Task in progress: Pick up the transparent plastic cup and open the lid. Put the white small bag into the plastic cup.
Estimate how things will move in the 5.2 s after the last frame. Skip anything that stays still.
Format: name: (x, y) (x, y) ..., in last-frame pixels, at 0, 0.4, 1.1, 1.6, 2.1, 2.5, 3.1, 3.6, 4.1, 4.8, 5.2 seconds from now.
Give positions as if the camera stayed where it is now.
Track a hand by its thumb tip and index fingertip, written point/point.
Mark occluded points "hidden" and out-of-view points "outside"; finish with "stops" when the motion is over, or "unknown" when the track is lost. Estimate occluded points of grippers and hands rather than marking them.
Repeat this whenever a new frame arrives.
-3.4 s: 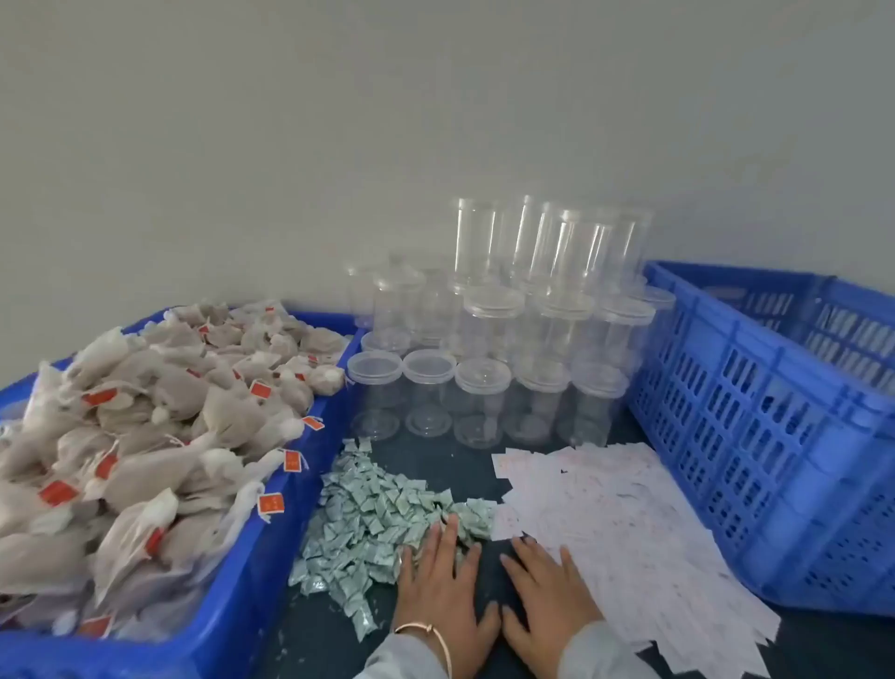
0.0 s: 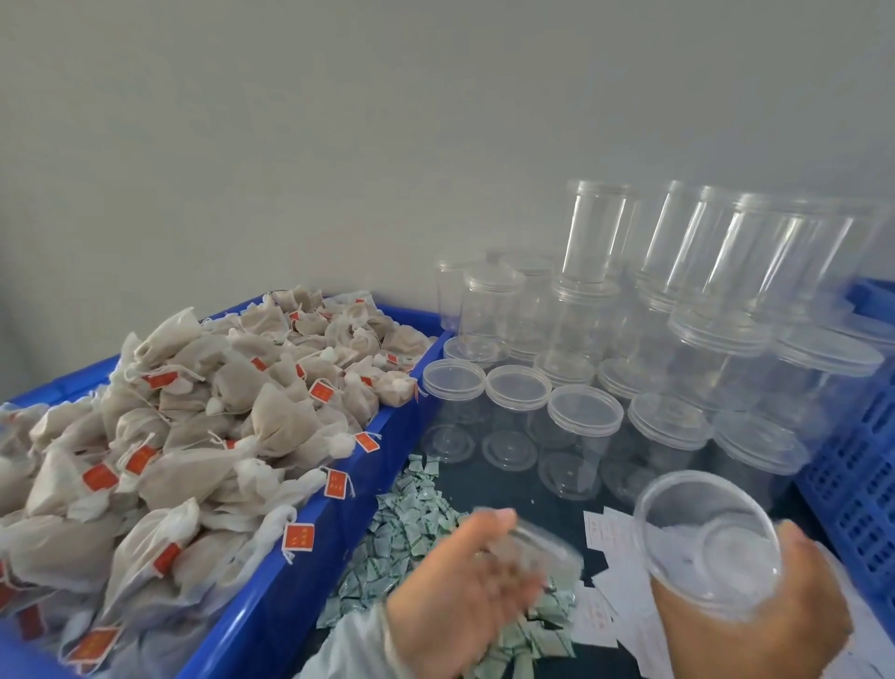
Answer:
transparent plastic cup: hidden hidden hidden (542, 517) (521, 520) (530, 525) (528, 533) (519, 537) (513, 541) (516, 539) (507, 543)
white small bag with red tag: (396, 388) (396, 388) (421, 374) (444, 361) (513, 503) (511, 549) (510, 554) (503, 558) (497, 567) (497, 564) (489, 566)
white small bag with red tag: hidden hidden hidden hidden hidden hidden (365, 392) (483, 451) (523, 551) stops

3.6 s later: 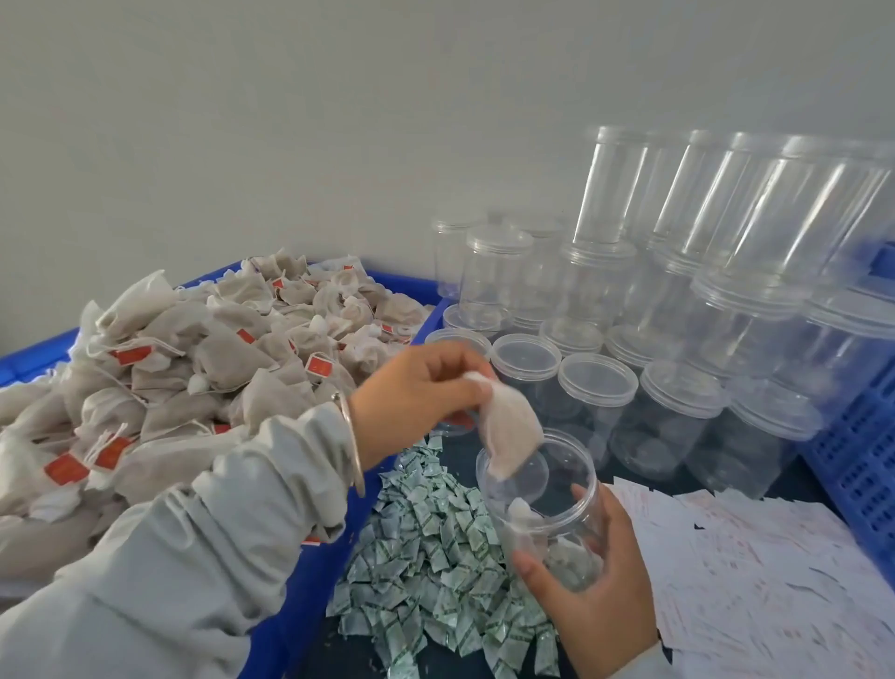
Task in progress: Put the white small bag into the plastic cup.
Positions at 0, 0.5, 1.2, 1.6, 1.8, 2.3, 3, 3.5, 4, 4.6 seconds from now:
white small bag with red tag: (508, 424) (548, 526) (550, 525) (542, 526) (545, 524) (547, 523) hidden hidden hidden hidden
white small bag with red tag: hidden hidden hidden (376, 355) (381, 355) (468, 346) (548, 495) (546, 500) (544, 499) (552, 494)
white small bag with red tag: hidden hidden hidden hidden hidden hidden hidden (355, 348) (362, 332) (520, 494)
left hand: (483, 387)/(496, 389) (531, 457)/(539, 429) (359, 379)/(369, 339) (358, 376)/(358, 360) (363, 346)/(361, 339) (447, 319)/(451, 324) (466, 358)/(467, 374) (354, 414)/(353, 381) (349, 308)/(352, 322) (534, 465)/(536, 458)
right hand: (498, 582)/(564, 474) (492, 588)/(559, 477) (504, 601)/(562, 479) (492, 604)/(552, 482) (496, 600)/(556, 484) (498, 606)/(555, 479) (499, 591)/(558, 479) (501, 602)/(555, 480) (493, 600)/(552, 480) (493, 594)/(554, 482)

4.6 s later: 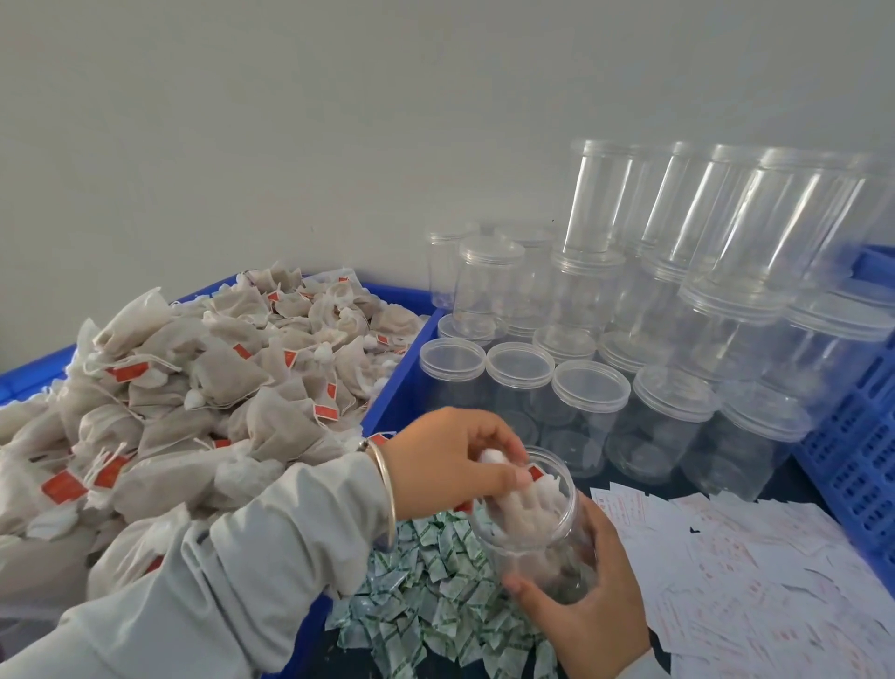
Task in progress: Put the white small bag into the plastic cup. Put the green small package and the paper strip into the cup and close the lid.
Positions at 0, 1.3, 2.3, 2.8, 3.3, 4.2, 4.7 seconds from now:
transparent plastic cup: (536, 528) (530, 529) (531, 536) (578, 508) (500, 454) (511, 487) (507, 489)
white small bag with red tag: (547, 500) (541, 502) (569, 487) (584, 479) (496, 412) (511, 456) (512, 454)
white small bag with red tag: (515, 501) (522, 542) hidden hidden hidden hidden hidden
white small bag with red tag: (340, 319) (344, 325) (546, 545) (605, 509) (519, 434) (533, 480) (539, 478)
small green packet: hidden hidden hidden hidden (569, 564) (578, 431) hidden
left hand: (528, 472)/(530, 464) (349, 331)/(322, 351) (534, 517)/(537, 527) (575, 506)/(548, 399) (544, 453)/(508, 382) (547, 524)/(519, 419) (551, 512)/(519, 415)
right hand: (490, 602)/(550, 488) (490, 613)/(547, 490) (472, 620)/(549, 499) (536, 525)/(587, 482) (534, 548)/(541, 495) (586, 435)/(569, 403) (680, 527)/(661, 501)

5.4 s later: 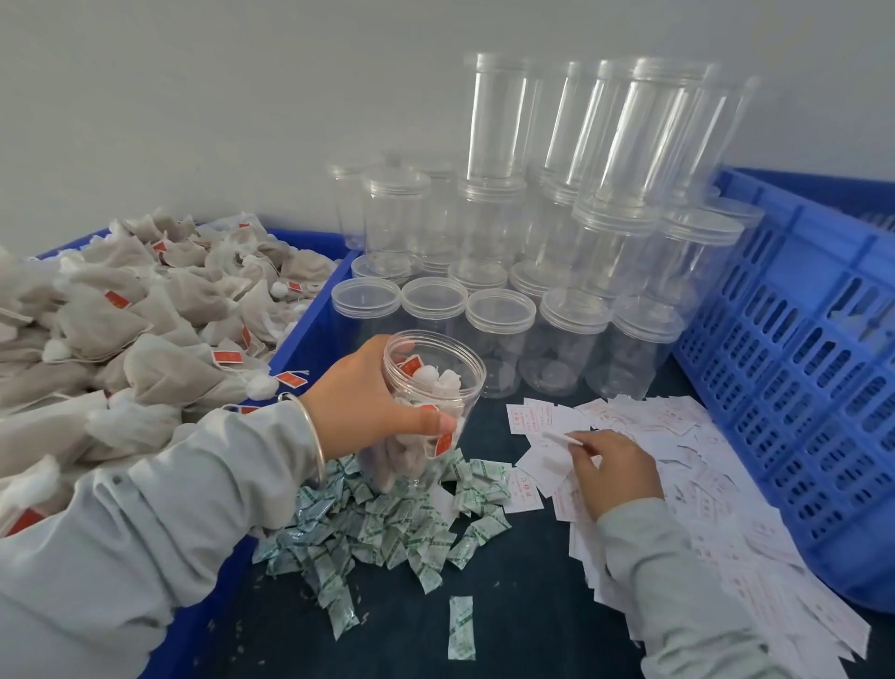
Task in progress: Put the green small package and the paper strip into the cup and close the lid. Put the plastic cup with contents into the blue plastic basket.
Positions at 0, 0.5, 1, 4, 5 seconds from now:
transparent plastic cup: (640, 137) (640, 137) (640, 137) (640, 137) (659, 102)
clear round lid: (667, 69) (667, 69) (667, 69) (667, 69) (676, 33)
white paper strip: (562, 438) (455, 360) (463, 373) hidden hidden
right hand: (579, 442)/(570, 430) (469, 365)/(456, 335) (460, 349)/(448, 340) unknown

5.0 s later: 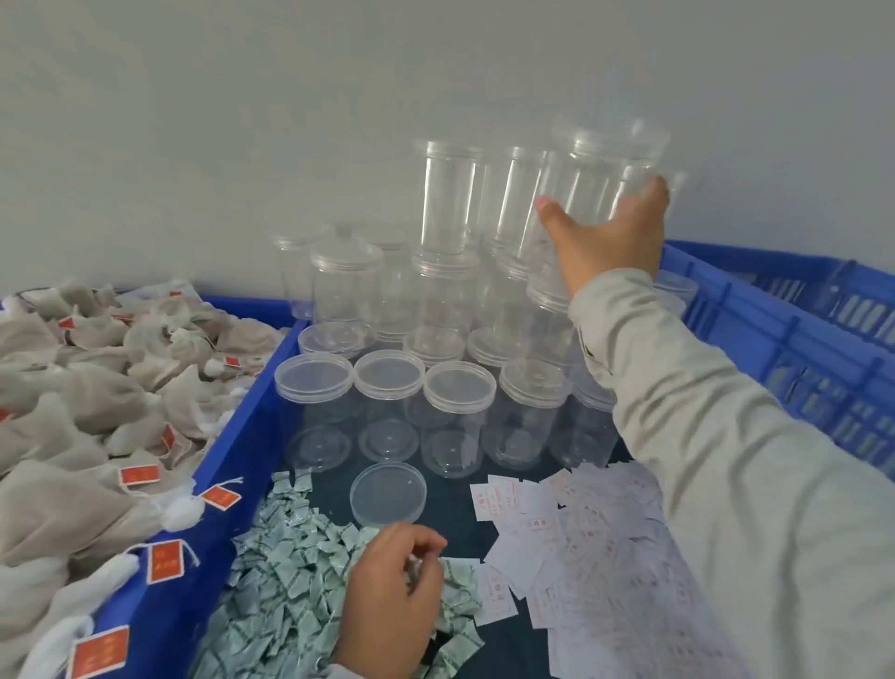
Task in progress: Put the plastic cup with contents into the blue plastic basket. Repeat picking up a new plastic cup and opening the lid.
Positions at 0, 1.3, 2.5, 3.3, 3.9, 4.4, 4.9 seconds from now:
transparent plastic cup: (601, 196) (489, 603) (516, 573) (506, 576) (448, 584) (432, 589) (430, 588)
clear round lid: (613, 139) (444, 596) (348, 487) (336, 492) stops
small green packet: hidden hidden hidden (347, 548) (312, 562) hidden hidden
left hand: (431, 556)/(451, 553) outside/(486, 540) (377, 509)/(292, 462) (353, 574)/(362, 556) (347, 532)/(352, 511) (92, 426)/(101, 363) (47, 503)/(29, 479)
right hand: (539, 193)/(649, 172) (471, 675)/(489, 529) (459, 655)/(537, 528) (446, 668)/(526, 529) outside/(455, 546) outside/(417, 538) outside/(434, 544)

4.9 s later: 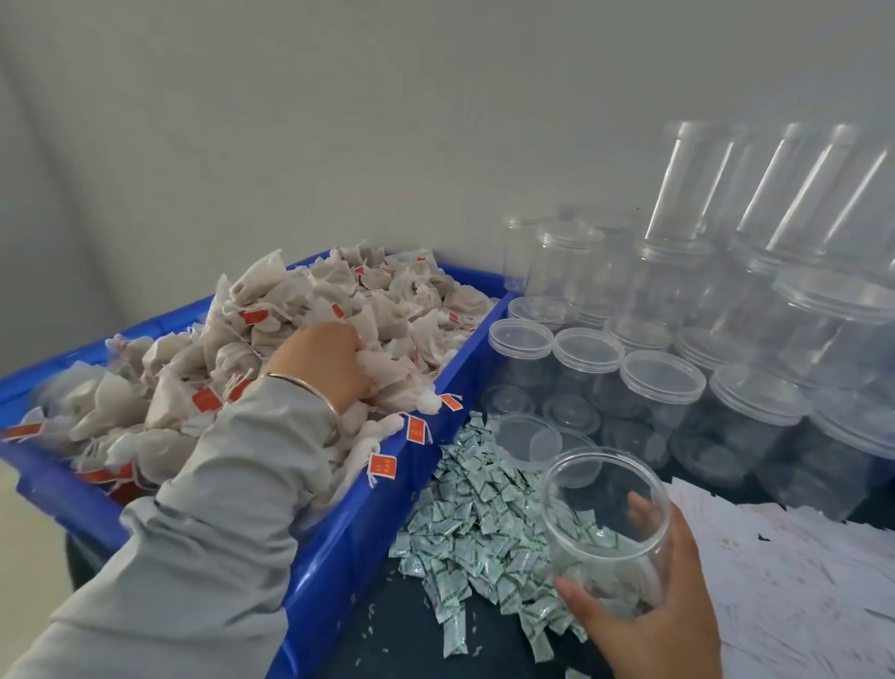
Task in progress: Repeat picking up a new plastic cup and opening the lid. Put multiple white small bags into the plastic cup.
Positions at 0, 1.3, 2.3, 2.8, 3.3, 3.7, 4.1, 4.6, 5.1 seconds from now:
transparent plastic cup: (607, 532) (562, 470) (556, 475) stops
white small bag with red tag: (380, 370) (558, 502) (561, 508) (562, 517) (563, 518) (562, 518) (561, 518) hidden hidden
white small bag with red tag: hidden hidden (516, 373) (546, 477) (547, 476) (546, 475) (545, 475) stops
white small bag with red tag: hidden hidden hidden hidden (391, 318) (400, 311) (519, 353) (549, 482) (556, 506)
left hand: (361, 370)/(352, 354) (388, 346)/(381, 320) (520, 370)/(520, 356) (492, 336)/(502, 336) (377, 331)/(366, 308) (390, 314)/(383, 298) (504, 361)/(506, 350) (553, 428)/(548, 427) (384, 340)/(383, 323)
right hand: (542, 596)/(621, 493) (511, 532)/(584, 447) (503, 526)/(573, 447) stops

